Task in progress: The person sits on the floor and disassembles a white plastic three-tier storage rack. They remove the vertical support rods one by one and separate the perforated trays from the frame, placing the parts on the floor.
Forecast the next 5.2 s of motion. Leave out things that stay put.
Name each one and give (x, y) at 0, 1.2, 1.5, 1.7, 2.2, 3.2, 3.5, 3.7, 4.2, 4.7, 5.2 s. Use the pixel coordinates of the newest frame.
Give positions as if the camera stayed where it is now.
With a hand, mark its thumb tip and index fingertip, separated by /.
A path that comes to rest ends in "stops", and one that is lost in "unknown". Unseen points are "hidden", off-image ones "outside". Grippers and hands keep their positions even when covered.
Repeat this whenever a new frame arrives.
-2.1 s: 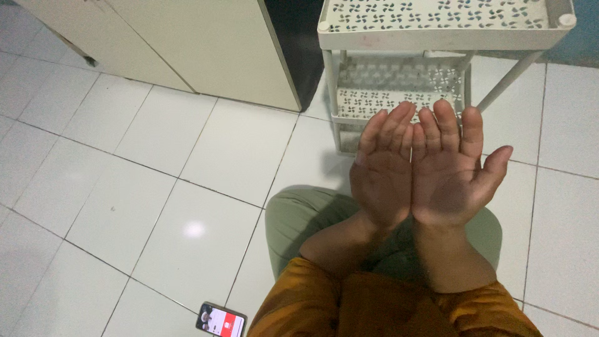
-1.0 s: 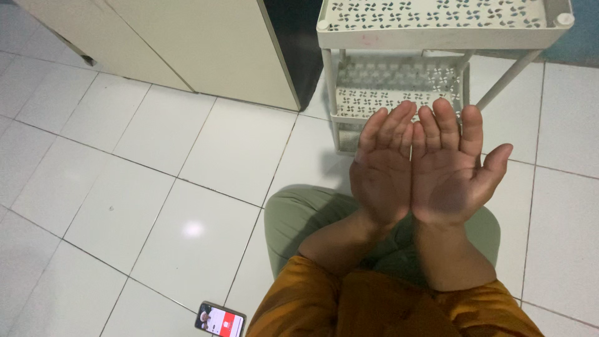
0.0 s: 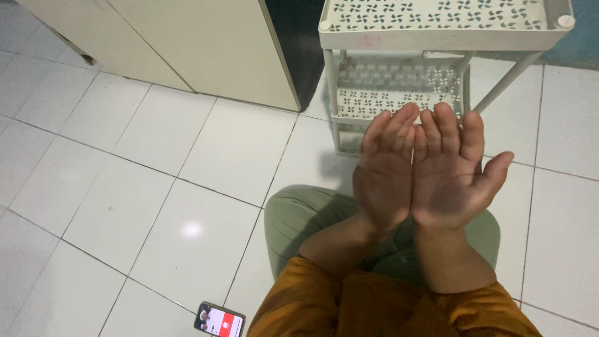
white plastic rack frame: (398, 94) (398, 94) (393, 107) (391, 119) (353, 118) (336, 136) (341, 125) (351, 108) (342, 112) (329, 120) (328, 121)
white perforated tray: (444, 19) (444, 19) (420, 32) (421, 45) (411, 56) (500, 96) (508, 92) (516, 86) (482, 71) (426, 88) (420, 88)
white support rod: (331, 80) (331, 80) (330, 96) (358, 111) (381, 128) (429, 168) (430, 158) (426, 143) (419, 116) (393, 125) (392, 132)
white support rod: hidden hidden hidden hidden (329, 74) (387, 61) (373, 59) (379, 50) (378, 56) (369, 76) (367, 80)
left hand: (371, 145)/(388, 116) (334, 76)/(310, 62) (349, 85)/(346, 81) (384, 108)/(375, 93) (394, 122)/(401, 108) (480, 181)/(467, 166) (485, 167)/(475, 148) (493, 159)/(468, 140) (478, 124)/(468, 104) (440, 127)/(435, 116) (440, 133)/(432, 126)
right hand: (513, 159)/(464, 127) (485, 80)/(511, 44) (495, 79)/(527, 42) (423, 113)/(430, 67) (398, 89)/(390, 87) (474, 131)/(498, 132) (483, 127)/(513, 126) (490, 123)/(521, 119) (477, 97)/(502, 86) (436, 121)/(448, 105) (438, 127)/(434, 107)

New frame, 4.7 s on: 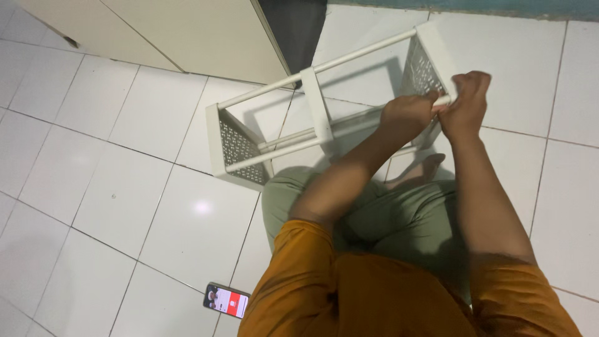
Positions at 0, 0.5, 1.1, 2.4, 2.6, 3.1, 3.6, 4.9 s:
white plastic rack frame: (320, 112) (319, 116) (319, 109) (320, 113) (315, 118) (320, 108) (327, 110) (334, 96)
white perforated tray: (431, 70) (424, 72) (432, 71) (426, 92) (428, 91) (426, 72) (423, 77) (443, 69)
white support rod: (393, 114) (391, 124) (399, 123) (394, 136) (403, 146) (395, 154) (399, 160) hidden
white support rod: (365, 51) (364, 54) (367, 49) (376, 56) (378, 60) (393, 93) (399, 110) (416, 122)
left hand: (446, 107)/(440, 93) (445, 114)/(436, 105) (434, 109)/(431, 95) (404, 50)/(392, 49) (411, 53)/(398, 52) (429, 92)/(419, 83) (445, 106)/(435, 96) (450, 120)/(452, 114)
right hand: (441, 98)/(455, 81) (442, 105)/(439, 83) (453, 122)/(452, 83) (423, 50)/(439, 25) (431, 51)/(446, 29) (446, 83)/(455, 63) (435, 90)/(458, 69) (462, 97)/(484, 84)

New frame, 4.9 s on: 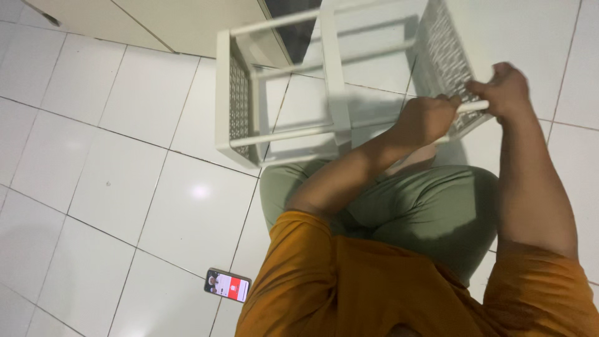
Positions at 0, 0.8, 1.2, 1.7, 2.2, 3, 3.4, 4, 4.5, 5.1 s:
white plastic rack frame: (335, 84) (301, 71) (314, 76) (319, 95) (317, 100) (308, 101) (309, 97) (316, 103) (314, 105) (292, 109)
white perforated tray: (451, 56) (490, 49) (472, 49) (439, 67) (435, 60) (429, 80) (419, 81) (419, 92) (426, 91) (456, 103)
white support rod: hidden (324, 30) (422, 57) (388, 112) (384, 115) (376, 123) stops
white support rod: hidden hidden (329, 0) (375, 34) (367, 35) (367, 35) (365, 38) (368, 46) (370, 48) (350, 55)
white support rod: hidden (427, 96) (393, 101) (361, 105) stops
white support rod: (421, 114) (424, 150) (413, 128) (394, 149) (381, 150) (360, 151) stops
left hand: (457, 112)/(459, 106) outside (442, 51)/(428, 41) (426, 109)/(420, 98) (447, 106)/(436, 94) (420, 69)/(412, 46) (409, 41)/(400, 21) (424, 35)/(411, 30) (422, 40)/(408, 35) (395, 49)/(382, 44)
right hand: (470, 86)/(493, 73) (471, 106)/(495, 99) (456, 97)/(469, 83) (439, 75)/(469, 54) (435, 75)/(464, 59) (435, 67)/(471, 30) (416, 40)/(436, 6) (436, 45)/(451, 17) (428, 42)/(441, 26) (512, 55)/(529, 46)

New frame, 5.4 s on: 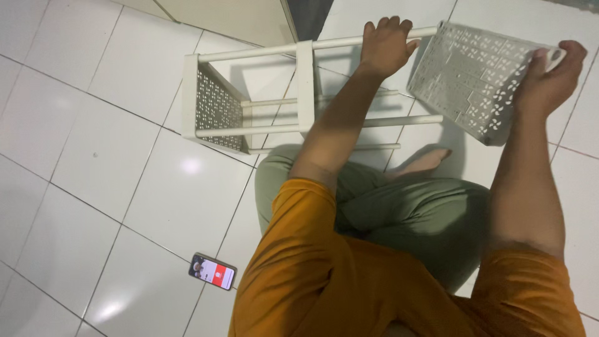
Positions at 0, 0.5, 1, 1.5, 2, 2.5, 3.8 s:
white plastic rack frame: (301, 94) (297, 96) (287, 92) (293, 84) (301, 88) (295, 84) (277, 71)
white perforated tray: (477, 82) (465, 86) (473, 91) (454, 50) stops
white support rod: (384, 122) (384, 122) (384, 122) (384, 122) (401, 124) (398, 130) (458, 97)
white support rod: (374, 38) (391, 41) (391, 41) (391, 41) (391, 41) (391, 41) hidden
left hand: (416, 43)/(409, 26) (375, 66)/(367, 42) (335, 93)/(304, 69) (346, 93)/(323, 59) (347, 102)/(326, 60) (346, 100)/(334, 57) (331, 85)/(312, 44)
right hand: (540, 63)/(559, 48) (432, 120)/(427, 117) (429, 126)/(433, 125) (456, 94)/(457, 79) (351, 129)/(365, 118) (354, 126)/(367, 126) (457, 100)/(463, 91)

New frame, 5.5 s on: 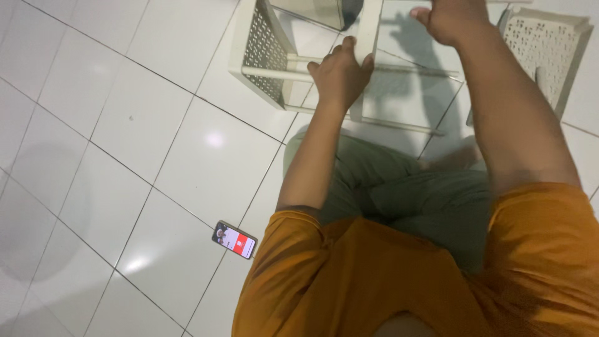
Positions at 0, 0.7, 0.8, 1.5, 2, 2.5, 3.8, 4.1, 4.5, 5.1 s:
white plastic rack frame: (309, 51) (333, 43) (333, 44) (315, 45) (315, 38) (311, 52) (359, 68) (365, 69) (380, 70) (416, 57)
white support rod: hidden outside outside (543, 66) (581, 89) stops
white support rod: (414, 70) (414, 70) (414, 70) (414, 70) (414, 70) (414, 70) (490, 160) (518, 143) (545, 103) (598, 81)
white support rod: (398, 126) (398, 126) (398, 126) (398, 126) (398, 126) (398, 126) hidden (448, 149) (508, 141) (519, 213)
left hand: (370, 58)/(351, 37) (388, 28)/(383, 13) (389, 30)/(385, 14) (383, 20)/(361, 1) (342, 69)/(328, 48) (356, 96)/(336, 87) (430, 73)/(413, 30) (449, 60)/(441, 30) (455, 127)/(452, 61) (554, 61)/(559, 6)

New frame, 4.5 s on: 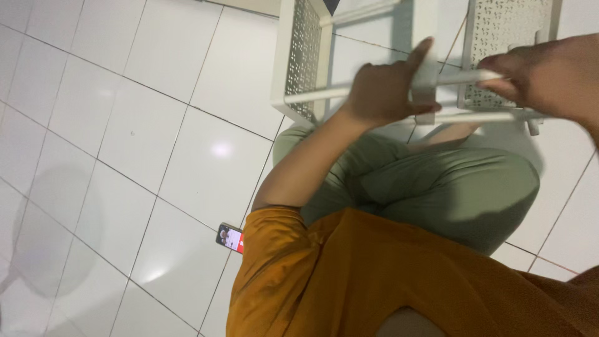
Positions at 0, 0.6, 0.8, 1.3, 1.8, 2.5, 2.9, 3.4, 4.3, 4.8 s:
white plastic rack frame: (356, 61) (390, 44) (396, 29) (383, 20) (389, 18) (380, 16) (379, 23) (406, 27) (428, 27) (433, 29)
white support rod: (515, 75) (575, 46) (577, 47) (485, 82) (477, 91) (446, 139) (511, 81) (486, 84) (509, 78) (509, 78)
white support rod: (487, 117) (508, 188) (473, 169) (384, 154) (380, 165) (390, 152) (385, 143) (382, 130) (430, 128) (433, 125)
left hand: (436, 110)/(425, 44) (522, 32)/outside (500, 29)/outside (438, 14)/outside (452, 15)/(452, 7) (447, 10)/outside (453, 20)/outside (395, 49)/(381, 31) (437, 45)/(419, 27) (441, 42)/(430, 25)
right hand: (486, 95)/(488, 71) (564, 60)/(575, 56) (560, 53)/(567, 49) (470, 45)/(462, 51) (473, 58)/(460, 65) (455, 95)/(441, 101) (509, 76)/(511, 65) (484, 85)/(495, 69) (411, 89)/(400, 97) (411, 86)/(413, 95)

